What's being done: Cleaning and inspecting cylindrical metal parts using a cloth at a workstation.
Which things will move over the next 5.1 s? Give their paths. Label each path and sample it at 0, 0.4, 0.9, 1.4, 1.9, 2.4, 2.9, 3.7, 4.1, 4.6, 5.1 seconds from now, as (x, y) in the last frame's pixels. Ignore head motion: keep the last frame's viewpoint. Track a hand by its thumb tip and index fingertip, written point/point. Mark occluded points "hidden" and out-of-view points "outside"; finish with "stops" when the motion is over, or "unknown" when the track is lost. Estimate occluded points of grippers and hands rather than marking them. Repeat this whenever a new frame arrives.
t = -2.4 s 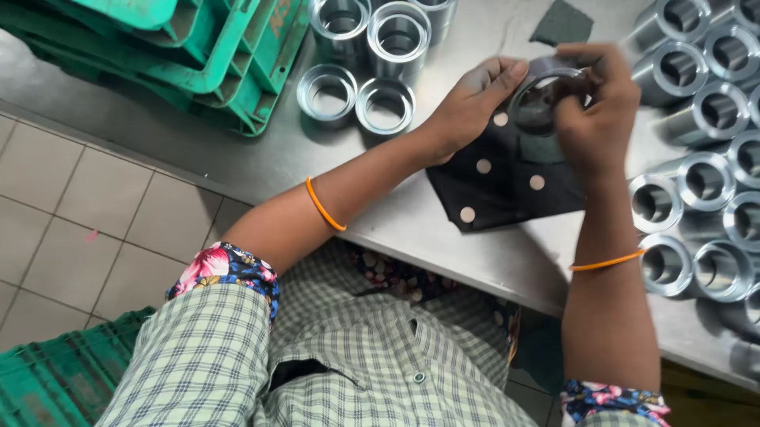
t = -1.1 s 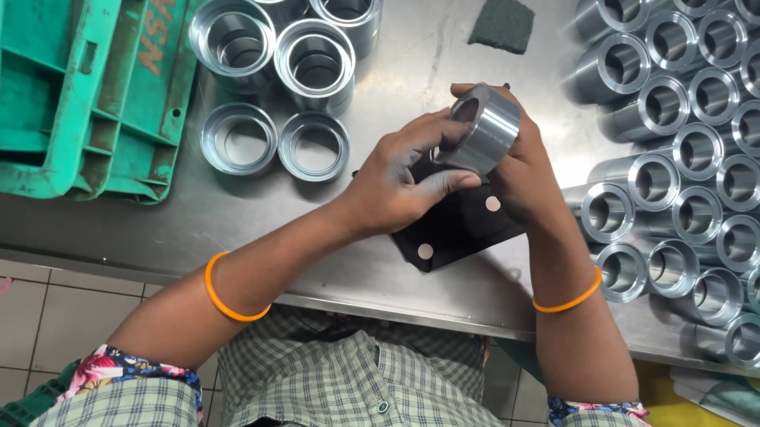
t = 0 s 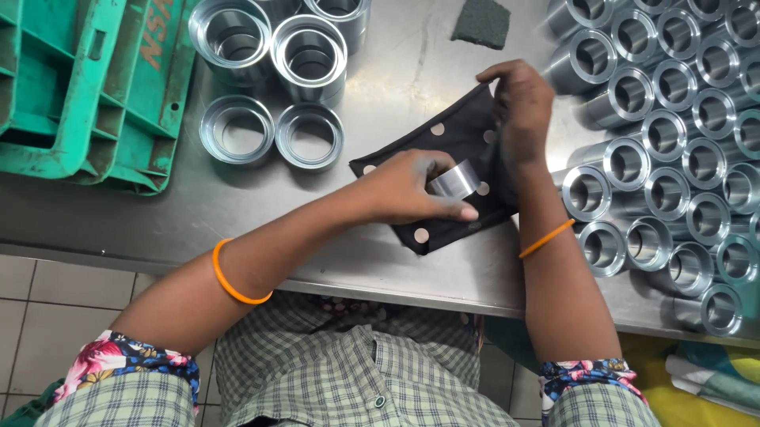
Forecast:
shiny steel ring: (454, 181) (456, 187) (457, 186) (458, 185) (468, 180) (463, 179) (461, 176) (473, 172) (478, 178) stops
left hand: (471, 219)/(455, 194) (461, 216)/(466, 182) (457, 208)/(464, 190) (468, 206)/(476, 170) (470, 211)/(467, 190) (449, 213)/(464, 178) (450, 208)/(464, 174) (460, 205)/(478, 167) (468, 209)/(470, 156) (460, 216)/(482, 177) (468, 208)/(488, 162)
right hand: (505, 75)/(480, 88) (464, 98)/(411, 100) (380, 160)/(381, 123) (425, 102)/(411, 108) (469, 78)/(435, 98) (486, 75)/(434, 101) (466, 74)/(430, 106) (476, 86)/(441, 104) (469, 102)/(441, 105) (498, 85)/(455, 96) (471, 96)/(448, 102)

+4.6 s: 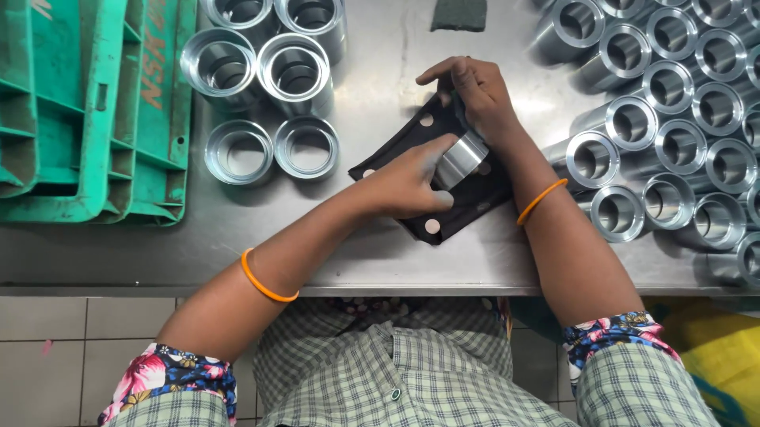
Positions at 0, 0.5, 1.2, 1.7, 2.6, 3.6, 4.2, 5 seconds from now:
shiny steel ring: (460, 160) (457, 159) (441, 90) (442, 85) (387, 96) (247, 137) (217, 128) (217, 128)
shiny steel ring: (578, 21) (578, 21) (578, 21) (578, 21) (578, 21) (571, 39) (527, 39) (423, 120)
left hand: (449, 200)/(467, 157) (454, 190)/(470, 141) (443, 123)/(447, 94) (449, 125)/(446, 93) (329, 48)/(398, 45) (300, 165)/(215, 73) (308, 182)/(217, 72) (424, 126)/(417, 124)
right hand: (460, 61)/(424, 81) (431, 77)/(414, 88) (443, 81)/(441, 38) (443, 97)/(426, 56) (430, 97)/(407, 70) (526, 67)/(526, 34) (515, 47)/(525, 4) (450, 104)/(423, 87)

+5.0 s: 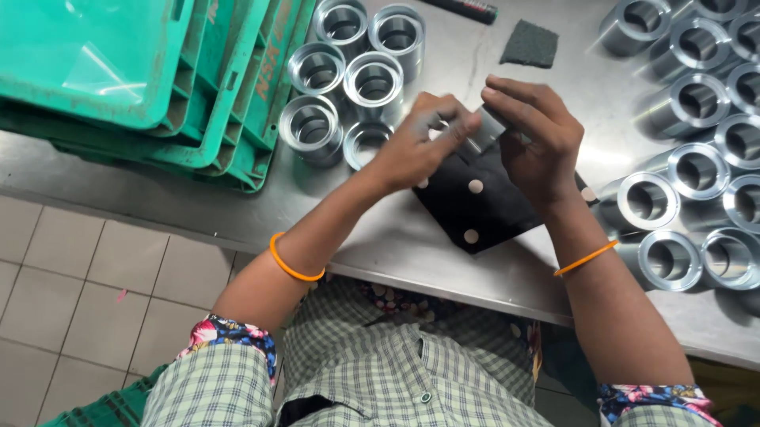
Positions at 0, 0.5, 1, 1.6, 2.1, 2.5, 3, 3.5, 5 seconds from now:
shiny steel ring: (477, 128) (488, 115) (494, 107) (479, 103) (482, 112) (477, 114) (479, 160) (473, 170) hidden
left hand: (478, 133)/(471, 133) (485, 153)/(488, 131) (491, 161)/(489, 121) (485, 141)/(481, 120) (488, 156)/(483, 127) (485, 149)/(480, 128) (490, 193)/(481, 170) (485, 202)/(480, 168) (469, 198)/(482, 169)
right hand: (503, 116)/(483, 95) (475, 116)/(478, 83) (479, 110)/(471, 85) (481, 120)/(475, 90) (471, 126)/(470, 90) (480, 122)/(474, 86) (501, 101)/(501, 99) (518, 90)/(463, 101) (414, 124)/(408, 121)

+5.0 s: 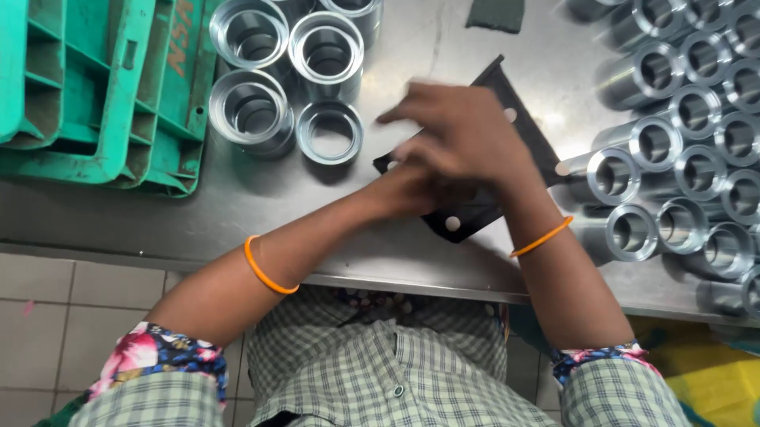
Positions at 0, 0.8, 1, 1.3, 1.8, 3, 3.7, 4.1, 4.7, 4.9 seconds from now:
shiny steel ring: (248, 107) (248, 107) (248, 107) (248, 107) (248, 107) (248, 107) (248, 107) (248, 107) (248, 107) (275, 89)
shiny steel ring: hidden (453, 167) (457, 169) (474, 134) (488, 119) (447, 95) (432, 117) (377, 123) (358, 111) (350, 102)
pair of steel ring stacks: (290, 123) (290, 123) (290, 123) (290, 123) (290, 123) (290, 123) (290, 123) (290, 123) (322, 110) (314, 102)
left hand: (460, 192)/(473, 159) (455, 192)/(460, 162) (467, 194)/(469, 148) (482, 166)/(480, 148) (494, 164)/(488, 128) (398, 75)/(436, 94) (433, 81)/(423, 33) (406, 159)/(414, 87) (321, 153)/(349, 131) (311, 134)/(343, 122)
right hand: (404, 129)/(391, 114) (432, 113)/(407, 107) (450, 96)/(425, 99) (498, 82)/(492, 55) (488, 117)/(489, 78) (470, 109)/(454, 90) (474, 197)/(423, 164) (492, 122)/(481, 115) (485, 127)/(482, 113) (478, 121)/(475, 109)

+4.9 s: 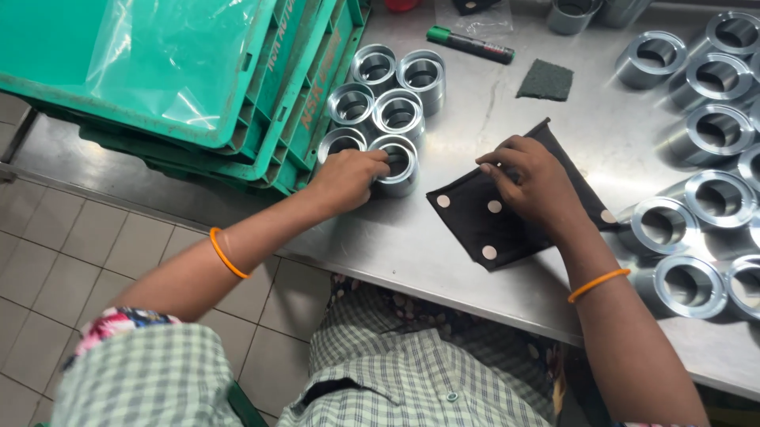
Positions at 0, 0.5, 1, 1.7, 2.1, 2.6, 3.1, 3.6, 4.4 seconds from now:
pair of steel ring stacks: (369, 163) (298, 148) (217, 83) stops
pair of steel ring stacks: (375, 111) (375, 111) (375, 111) (375, 111) (388, 114) (392, 183) (146, 29) (174, 77) (168, 87)
left hand: (363, 182)/(387, 176) (316, 180)/(316, 148) (246, 37)/(253, 50) (294, 40)/outside (388, 151)/(405, 124) (394, 196)/(397, 171) (171, 10)/(160, 5) (188, 23)/(201, 49) (390, 106)/(408, 88)
right hand: (485, 170)/(483, 162) (493, 160)/(489, 152) (486, 157)/(482, 141) (503, 158)/(503, 136) (512, 163)/(512, 145) (508, 164)/(507, 153) (524, 150)/(525, 145) (510, 158)/(508, 143) (510, 172)/(510, 165)

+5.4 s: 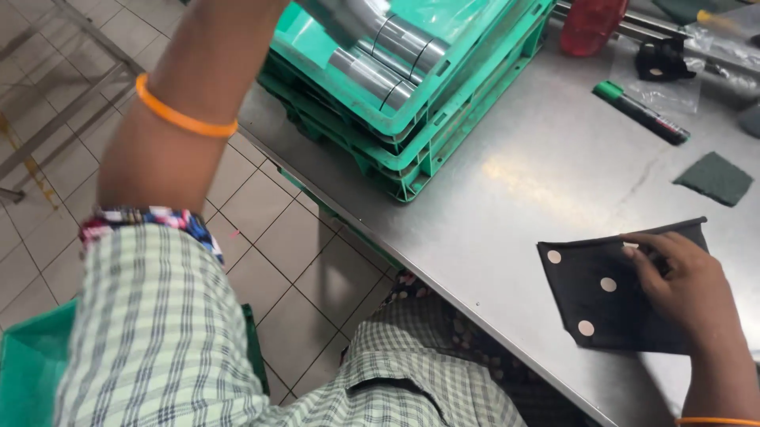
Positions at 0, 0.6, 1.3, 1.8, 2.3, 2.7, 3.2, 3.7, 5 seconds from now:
shiny steel ring: hidden hidden outside (742, 239) (659, 238) (664, 245) (667, 245) (644, 234) (640, 272)
dark green scouring pad: hidden hidden (657, 275) (638, 288) hidden hidden hidden hidden hidden
black polka-dot cloth: (623, 288) (623, 288) (620, 276) (601, 279) stops
right hand: (629, 253)/(629, 237) (629, 247)/(627, 238) (727, 265)/outside (715, 246)/(727, 218) (647, 240)/(643, 216) (644, 245)/(646, 220) (648, 240)/(648, 220) (676, 249)/(657, 226) (662, 222)/(646, 234)

